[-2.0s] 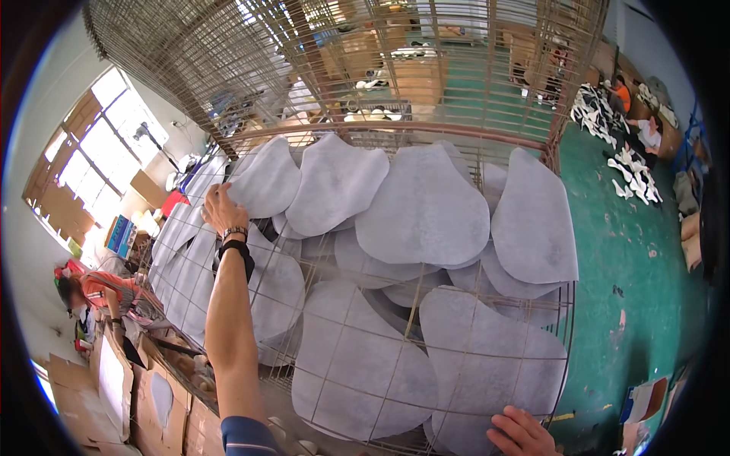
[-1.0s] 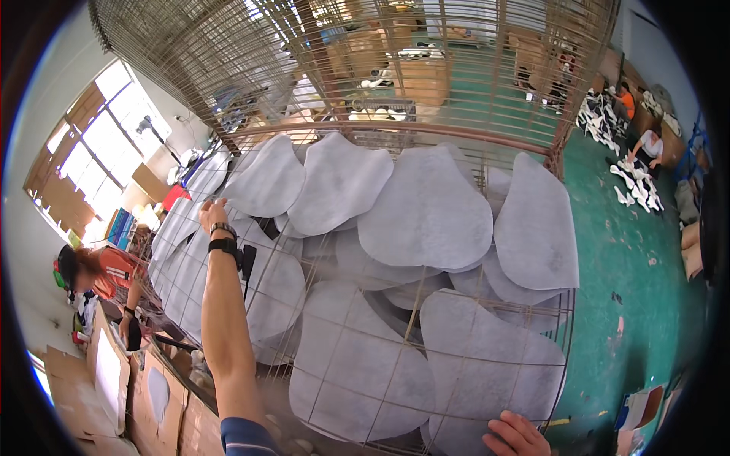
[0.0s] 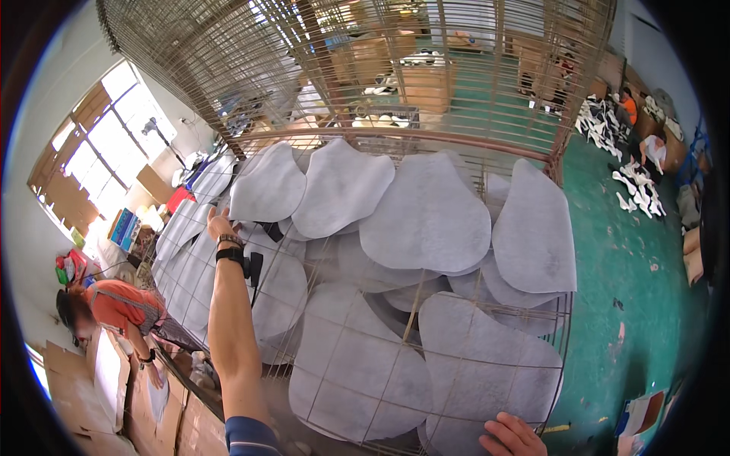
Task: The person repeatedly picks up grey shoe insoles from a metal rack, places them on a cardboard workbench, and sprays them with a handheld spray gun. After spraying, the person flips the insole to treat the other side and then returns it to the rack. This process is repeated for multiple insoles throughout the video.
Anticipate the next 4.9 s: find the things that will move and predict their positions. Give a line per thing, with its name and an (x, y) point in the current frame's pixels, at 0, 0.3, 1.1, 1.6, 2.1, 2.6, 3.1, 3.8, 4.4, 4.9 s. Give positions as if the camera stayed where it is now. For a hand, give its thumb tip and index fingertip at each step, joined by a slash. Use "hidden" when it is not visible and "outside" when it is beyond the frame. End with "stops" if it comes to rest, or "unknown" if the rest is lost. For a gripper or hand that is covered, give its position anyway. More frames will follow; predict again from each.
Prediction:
left hand: (222, 215)/(213, 207) (203, 222)/(204, 219) (156, 347)/(180, 281) outside unknown
right hand: outside/(488, 438) outside/(486, 438) outside/(487, 441) outside/(478, 451) outside/(471, 441) outside outside outside outside outside

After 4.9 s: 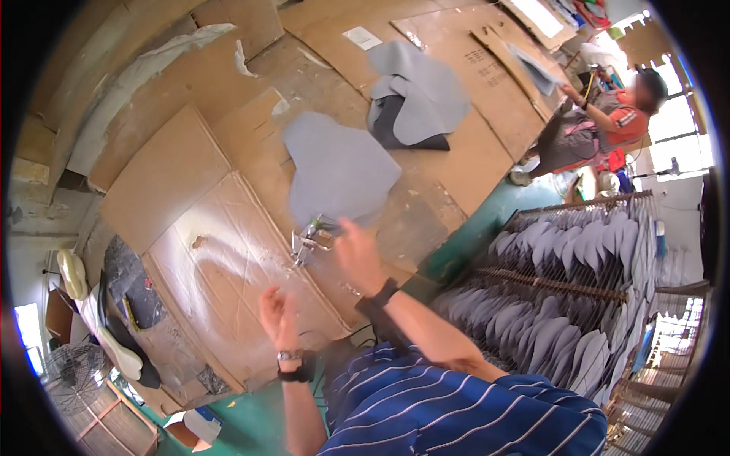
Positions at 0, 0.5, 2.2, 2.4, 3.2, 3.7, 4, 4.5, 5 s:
stack of grey fabric pieces: (339, 171) (332, 172) (331, 168) (333, 170) (320, 352) (216, 372) (235, 313) (246, 298) (234, 302)
left hand: (291, 296)/(276, 286) (321, 195)/(278, 193) (316, 184)/(311, 194) (316, 176)/(297, 172) (277, 362)/(270, 331) (173, 377)/(181, 353) (211, 326)/(211, 318) (241, 320)/(214, 315) (256, 321)/(236, 306)
right hand: (339, 244)/(344, 222) (363, 194)/(379, 166) (399, 251)/(404, 240) (403, 250)/(398, 245) (376, 324)/(368, 310) (250, 361)/(248, 322) (268, 321)/(268, 298) (288, 310)/(298, 294) (266, 319)/(287, 293)

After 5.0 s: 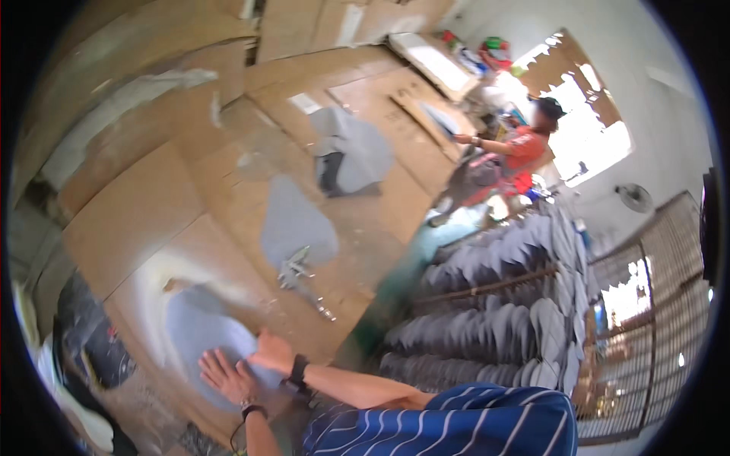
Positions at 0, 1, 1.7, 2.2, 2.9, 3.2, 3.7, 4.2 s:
metal spray gun: (299, 279) (299, 279) (299, 279) (299, 279) (299, 279) (303, 273) (379, 390) outside
stack of grey fabric pieces: (214, 342) (181, 340) (211, 323) (218, 317) (208, 324) (206, 338) (216, 388) (227, 416)
smaller grey fabric piece: (297, 225) (297, 225) (297, 225) (299, 225) (313, 206) stops
left hand: (239, 361)/(217, 348) (243, 362)/(222, 349) (240, 362)/(220, 349) (240, 364)/(219, 351) (244, 364)/(223, 350) (243, 360)/(222, 346) (242, 346)/(213, 335) (226, 358)/(206, 347)
right hand: (250, 357)/(264, 331) (217, 335)/(202, 317) (262, 276)/(261, 256) (323, 243)/(332, 240) (323, 260)/(332, 258) (316, 295)/(318, 278) (392, 397)/(391, 388) (422, 453)/(412, 437)

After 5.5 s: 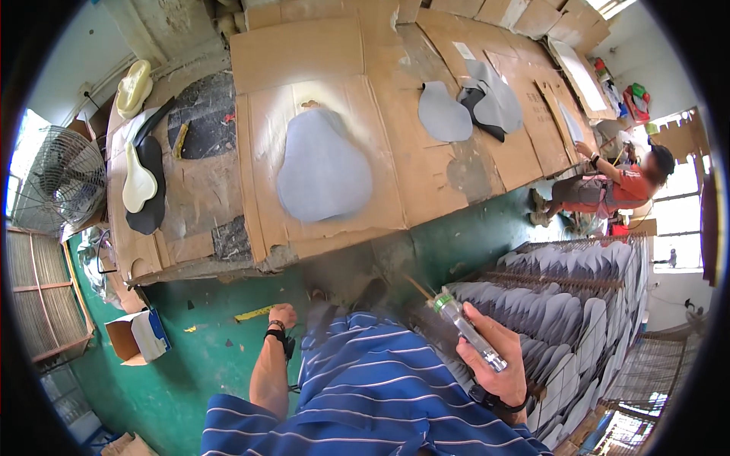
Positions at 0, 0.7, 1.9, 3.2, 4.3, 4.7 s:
metal spray gun: (465, 327) (433, 310) (448, 333) (505, 375) (507, 387) (516, 381)
grey saddle-shaped fabric piece: (323, 169) (323, 169) (323, 169) (340, 160) (592, 397) (565, 382)
left hand: (289, 306)/(291, 305) (292, 296)/(293, 296) (293, 297)/(296, 297) (286, 161)/(279, 153) (607, 346)/(614, 349) (571, 323)/(567, 314)
right hand: (461, 345)/(469, 305) (432, 323)/(445, 280) (453, 353)/(464, 314) (439, 386)/(467, 351) (465, 379)/(499, 355) (476, 374)/(507, 352)

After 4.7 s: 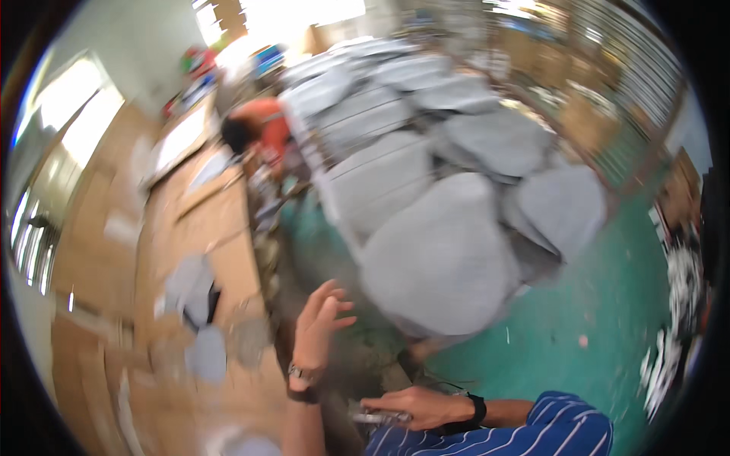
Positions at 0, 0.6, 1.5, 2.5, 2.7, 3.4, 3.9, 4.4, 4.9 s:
metal spray gun: (381, 417) outside outside outside outside outside outside outside outside
left hand: (331, 298)/(333, 282) outside outside (284, 442)/(268, 445) (306, 451)/(296, 451) outside outside stops
right hand: (393, 420)/(362, 400) outside outside outside outside outside outside outside outside

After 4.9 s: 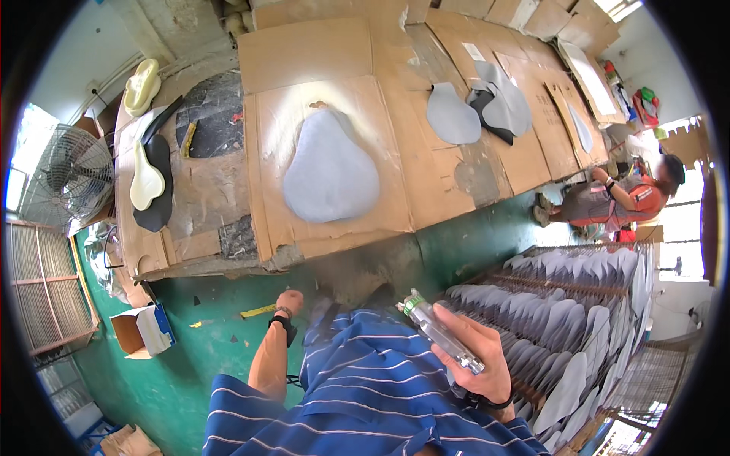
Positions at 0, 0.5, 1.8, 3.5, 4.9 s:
metal spray gun: (439, 332) (461, 312) (462, 343) (514, 340) (445, 314)
grey saddle-shaped fabric piece: (330, 168) (330, 168) (344, 163) (643, 385) (604, 318)
left hand: (299, 295)/(301, 296) (299, 299)/(301, 301) (295, 207)/(294, 197) (644, 304)/(649, 303) (362, 212)/(363, 197)
right hand: (437, 349)/(438, 308) (453, 327)/(466, 287) (454, 359)/(471, 325) (506, 346)/(525, 330) (440, 332)/(449, 289)

